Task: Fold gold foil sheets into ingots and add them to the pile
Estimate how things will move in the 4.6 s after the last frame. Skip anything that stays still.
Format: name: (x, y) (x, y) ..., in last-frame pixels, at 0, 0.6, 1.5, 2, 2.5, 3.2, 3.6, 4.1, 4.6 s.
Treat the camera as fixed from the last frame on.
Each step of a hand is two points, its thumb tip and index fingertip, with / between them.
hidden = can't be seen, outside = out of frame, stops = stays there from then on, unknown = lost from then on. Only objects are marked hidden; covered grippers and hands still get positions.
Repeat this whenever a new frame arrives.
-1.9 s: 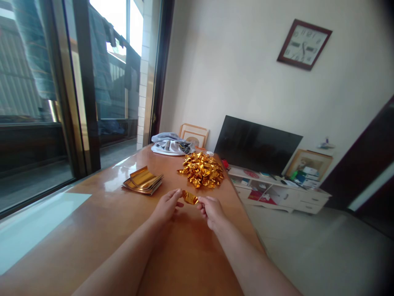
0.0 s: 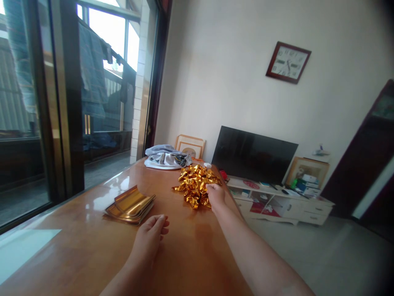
left hand: (168, 214)/(168, 220) (169, 216)/(169, 221) (170, 220)/(168, 225) (164, 219)/(160, 223) unknown
right hand: (207, 186)/(206, 189) (201, 186)/(199, 189) (191, 236)/(195, 251) (187, 241)/(193, 255) (186, 245)/(195, 257) (186, 247)/(196, 260) stops

